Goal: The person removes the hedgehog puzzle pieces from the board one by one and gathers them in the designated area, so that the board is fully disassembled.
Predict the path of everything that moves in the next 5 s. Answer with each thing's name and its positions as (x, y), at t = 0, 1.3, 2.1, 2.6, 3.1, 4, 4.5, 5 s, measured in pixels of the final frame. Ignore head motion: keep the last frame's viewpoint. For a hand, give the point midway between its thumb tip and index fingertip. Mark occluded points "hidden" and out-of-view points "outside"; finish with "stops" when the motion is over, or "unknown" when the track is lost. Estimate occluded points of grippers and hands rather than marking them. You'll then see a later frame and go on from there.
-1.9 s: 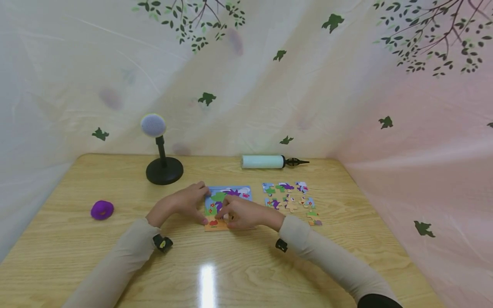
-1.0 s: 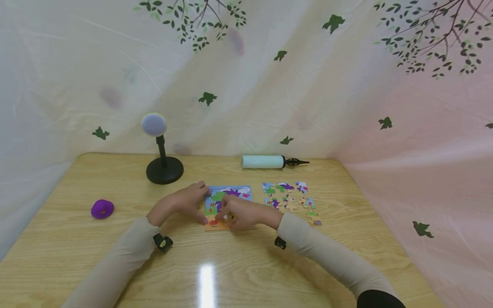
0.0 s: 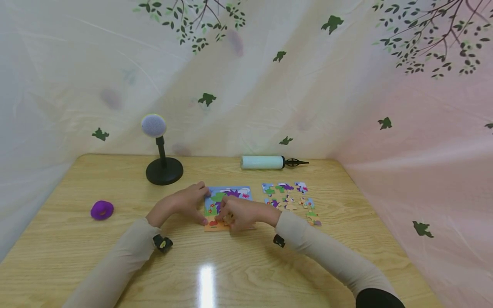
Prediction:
tan and orange puzzle edge piece: (223, 219) (279, 215) (291, 221) (293, 220) (293, 220) (293, 220) hidden hidden
right hand: (225, 223) (278, 218) (290, 222) (289, 223) (291, 223) (291, 222) (274, 218) (239, 217)

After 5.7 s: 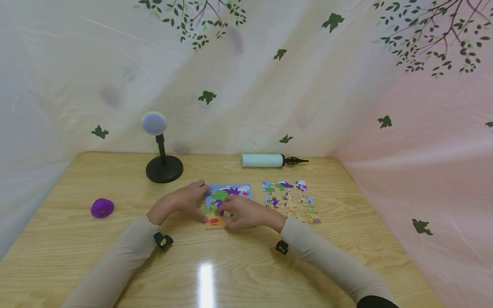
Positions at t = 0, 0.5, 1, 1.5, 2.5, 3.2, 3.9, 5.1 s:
puzzle corner piece with red patch: (213, 220) (213, 220) (214, 219) (215, 218) (215, 218) (235, 217) (265, 218) (273, 220)
right hand: (222, 220) (220, 222) (219, 222) (218, 218) (219, 219) (240, 218) (269, 219) (277, 221)

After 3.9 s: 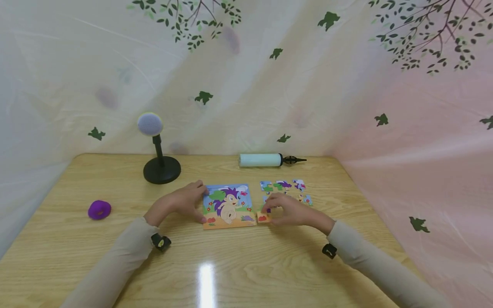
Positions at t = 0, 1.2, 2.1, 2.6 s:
puzzle corner piece with red patch: (263, 217) (272, 219) stops

